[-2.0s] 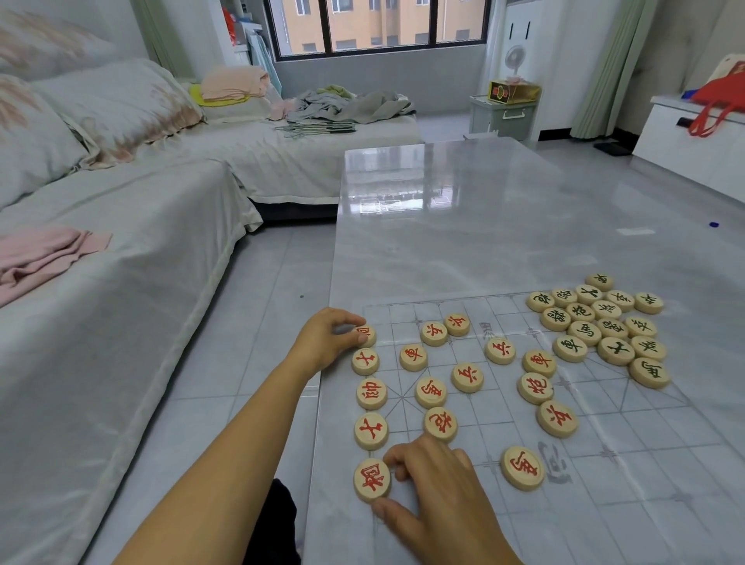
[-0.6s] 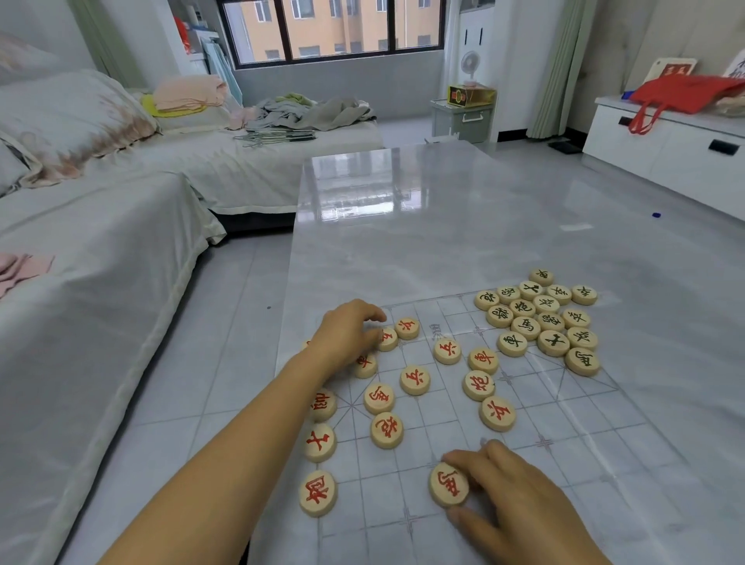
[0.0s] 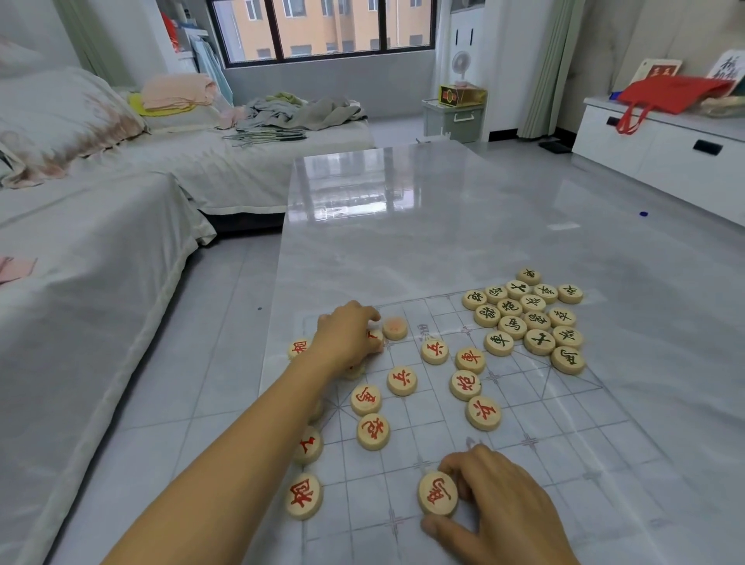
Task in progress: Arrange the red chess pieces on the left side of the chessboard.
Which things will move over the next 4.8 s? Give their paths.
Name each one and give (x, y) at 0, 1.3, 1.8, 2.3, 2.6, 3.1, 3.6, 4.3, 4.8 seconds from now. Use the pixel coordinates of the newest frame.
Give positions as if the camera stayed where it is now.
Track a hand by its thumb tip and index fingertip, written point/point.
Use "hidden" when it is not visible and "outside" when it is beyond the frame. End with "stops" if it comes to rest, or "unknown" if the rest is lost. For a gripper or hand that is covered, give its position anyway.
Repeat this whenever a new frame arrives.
red horse (馬) chess piece: (438, 493) (435, 481) (434, 480) (388, 510) outside (302, 553) (303, 549) (313, 550) (308, 545)
red horse (馬) chess piece: (365, 398) (367, 398) (366, 398) (309, 361) (287, 352) (275, 347) (298, 323) stops
left hand: (380, 335)/(379, 309) (372, 389)/(378, 369) (368, 403)/(380, 372) (315, 375)/(317, 344) (292, 363)/(291, 332) (281, 353)/(276, 332) (301, 324)/(297, 307) (300, 329)/(308, 300) (294, 323)/(300, 317)
right hand: (435, 527)/(430, 454) (422, 513)/(427, 479) (421, 513)/(422, 466) (372, 518)/(366, 452) outside/(309, 545) outside/(301, 515) outside/(299, 502) outside/(298, 514) outside/(316, 525)

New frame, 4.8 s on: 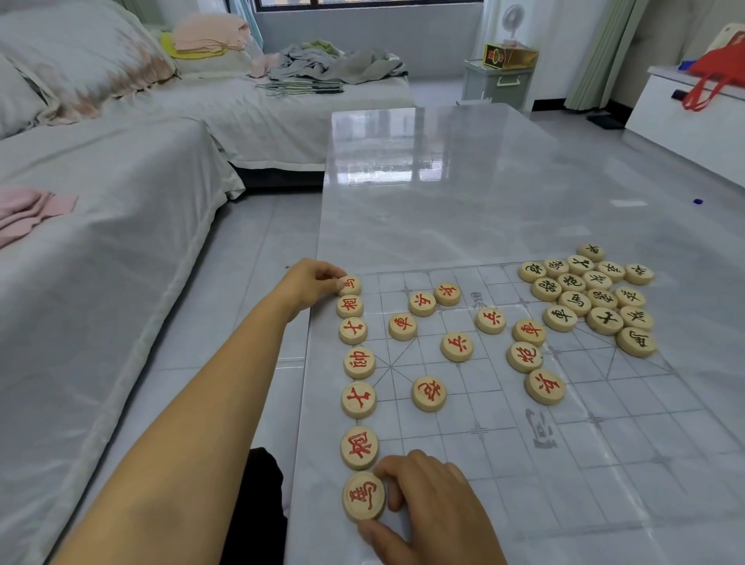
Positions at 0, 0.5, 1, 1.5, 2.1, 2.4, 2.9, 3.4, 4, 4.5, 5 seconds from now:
red chariot (車) chess piece: (403, 326) (403, 326) (403, 326) (403, 326) (403, 326) (403, 326) (403, 326) (403, 326) (403, 326) (407, 322) (315, 259)
left hand: (341, 279)/(347, 275) (343, 278)/(346, 273) (344, 278)/(344, 277) (344, 280)/(344, 281) (341, 278)/(331, 264) (347, 281)/(338, 262) (368, 296)/(369, 278) (399, 329)/(405, 310) (356, 315)/(356, 284) (408, 319)/(405, 300) (326, 263)/(306, 253)
right hand: (353, 532)/(375, 478) (350, 538)/(371, 483) (353, 536)/(369, 480) (353, 541)/(365, 490) (354, 516)/(358, 462) (357, 517)/(361, 459) (556, 361)/(562, 338) (569, 356)/(565, 347) (599, 349)/(594, 332) (578, 351)/(567, 334) (517, 325)/(542, 336)

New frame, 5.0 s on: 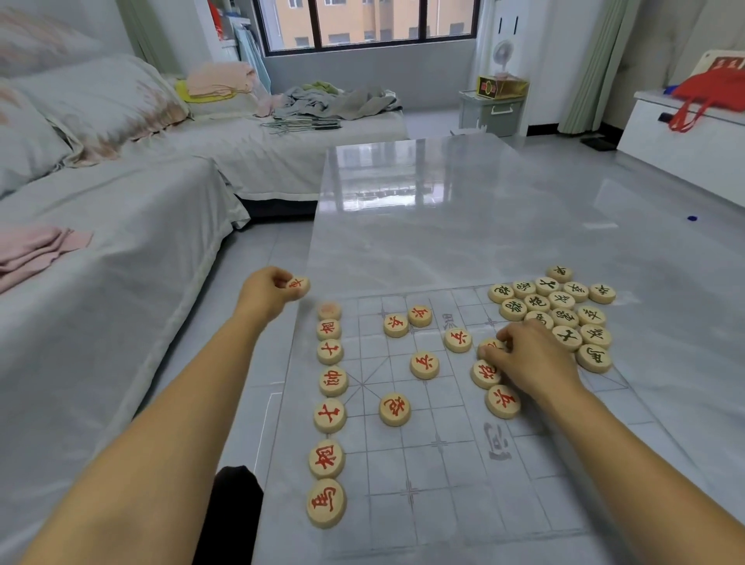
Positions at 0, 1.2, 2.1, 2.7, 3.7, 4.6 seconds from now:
red chariot (車) chess piece: (297, 285) (331, 293) stops
red chariot (車) chess piece: (490, 347) (428, 395) (362, 541) (320, 557) stops
left hand: (307, 289)/(290, 280) (327, 292)/(327, 282) (304, 347)/(310, 335) (302, 348)/(310, 338) (307, 348)/(312, 338) (401, 415)/(402, 374)
right hand: (480, 343)/(504, 354) (412, 385)/(417, 356) outside/(348, 522) outside/(331, 553) (353, 516)/(363, 501) (505, 398)/(512, 379)

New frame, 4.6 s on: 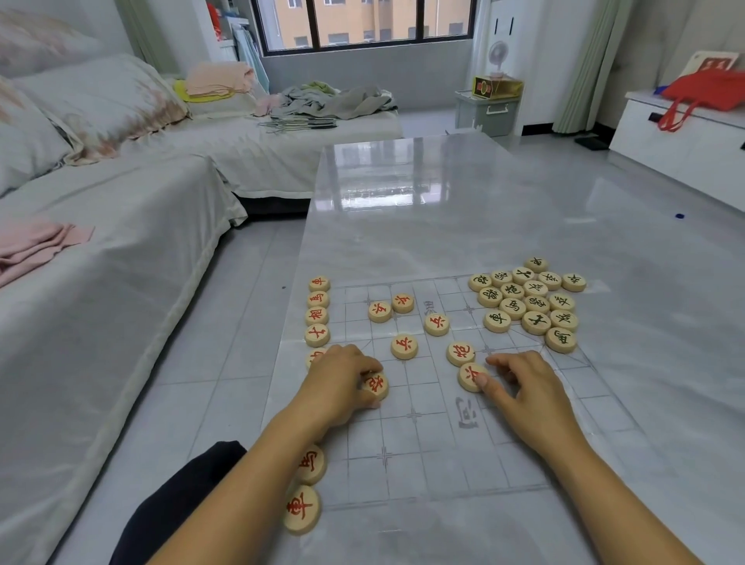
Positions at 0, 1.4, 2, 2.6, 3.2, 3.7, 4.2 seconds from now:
red cannon (炮) chess piece: (374, 384) (414, 306) (367, 297) stops
red cannon (炮) chess piece: (461, 353) (400, 424) (395, 424) (393, 425) stops
left hand: (380, 390)/(383, 354) (418, 309)/(410, 298) (364, 303)/(363, 283) (374, 297)/(363, 276) (376, 300)/(366, 284) (375, 298)/(364, 286) (375, 299)/(361, 280)
right hand: (476, 374)/(484, 358) (379, 429)/(388, 389) (385, 442)/(383, 401) (377, 444)/(384, 401) (376, 440)/(383, 402) (377, 439)/(384, 401) (374, 449)/(384, 407)

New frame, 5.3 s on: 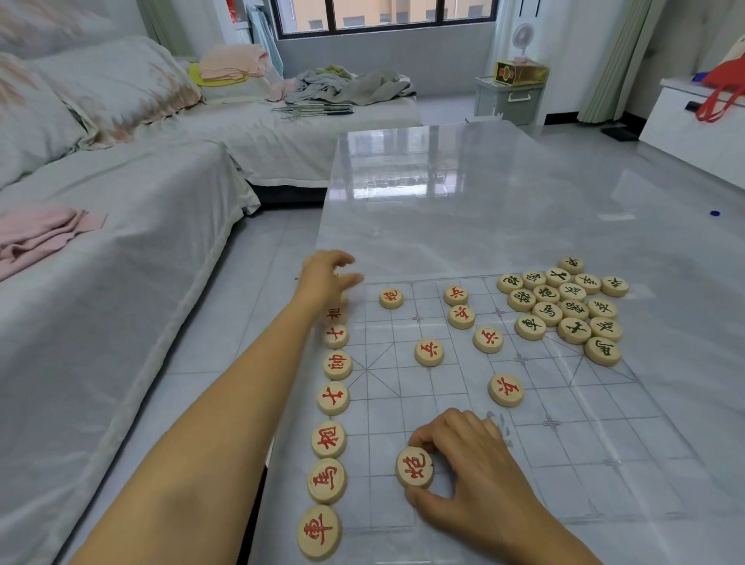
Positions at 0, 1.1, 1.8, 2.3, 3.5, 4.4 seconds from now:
red soldier (兵) chess piece: (506, 389) (506, 389) (515, 464) (506, 497) (459, 507) (461, 510)
red soldier (兵) chess piece: (430, 352) (429, 350) (433, 357) (454, 395) (444, 423) (442, 423)
left hand: (361, 273)/(352, 257) (438, 370)/(433, 330) (437, 368)/(437, 340) (451, 404)/(461, 372) (437, 427)/(451, 397) (436, 426)/(445, 398)
right hand: (406, 487)/(403, 446) (446, 416)/(437, 414) (487, 473)/(511, 422) (484, 506)/(485, 430) (453, 544)/(458, 493) (471, 552)/(444, 474)

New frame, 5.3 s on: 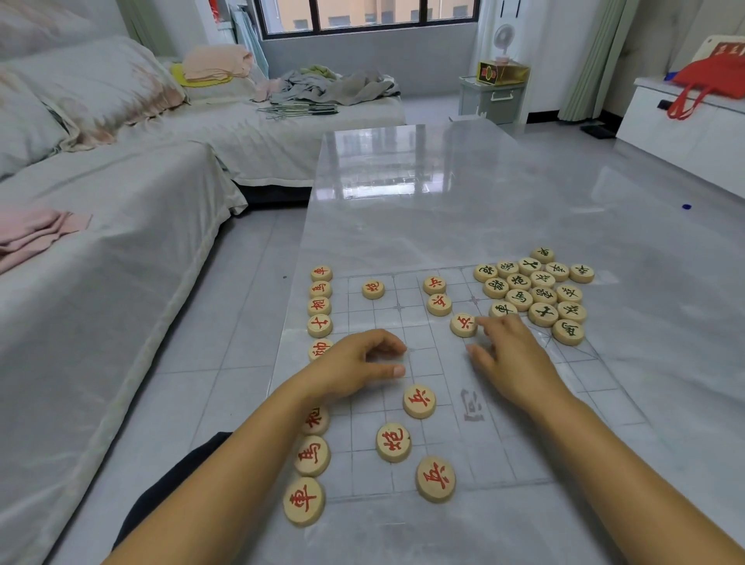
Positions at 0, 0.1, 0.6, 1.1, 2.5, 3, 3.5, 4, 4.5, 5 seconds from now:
red soldier (兵) chess piece: (463, 325) (463, 324) (452, 334) (412, 345) stops
red soldier (兵) chess piece: (439, 304) (439, 304) (439, 304) (439, 304) (405, 303) stops
red soldier (兵) chess piece: (434, 285) (434, 285) (434, 285) (434, 285) (434, 285) (434, 285) (434, 285) (434, 285) (430, 284) (392, 269)
left hand: (403, 367)/(408, 348) (396, 358)/(401, 343) (391, 330)/(391, 318) (389, 317)/(390, 308) (399, 305)/(416, 284) (408, 307)/(399, 285) (405, 306)/(398, 281) (376, 284)/(371, 269) (315, 274)/(315, 271) (319, 274)/(316, 272)
right hand: (470, 340)/(473, 311) (467, 330)/(473, 300) (437, 336)/(458, 320) (411, 350)/(410, 322) (409, 355)/(407, 324) (407, 357)/(407, 331) (407, 355)/(406, 329) (418, 340)/(420, 315) (422, 282)/(443, 275) (387, 268)/(393, 256)

